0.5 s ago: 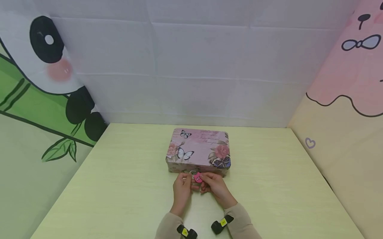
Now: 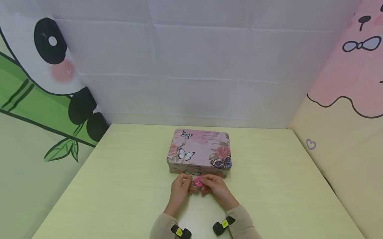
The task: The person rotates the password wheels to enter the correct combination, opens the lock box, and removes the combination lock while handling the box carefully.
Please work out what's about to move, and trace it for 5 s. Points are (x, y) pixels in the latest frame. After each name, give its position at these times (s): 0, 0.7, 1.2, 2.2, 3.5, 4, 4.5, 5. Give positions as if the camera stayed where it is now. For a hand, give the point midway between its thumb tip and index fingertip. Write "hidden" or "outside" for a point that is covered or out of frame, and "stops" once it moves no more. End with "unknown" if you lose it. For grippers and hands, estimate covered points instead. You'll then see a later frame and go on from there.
small pink combination padlock: (198, 181) (195, 189) (188, 196) (182, 202) (177, 207) stops
left hand: (187, 177) (186, 182) (180, 188) (175, 193) (172, 197) stops
right hand: (193, 179) (192, 188) (185, 197) (180, 203) (176, 207) stops

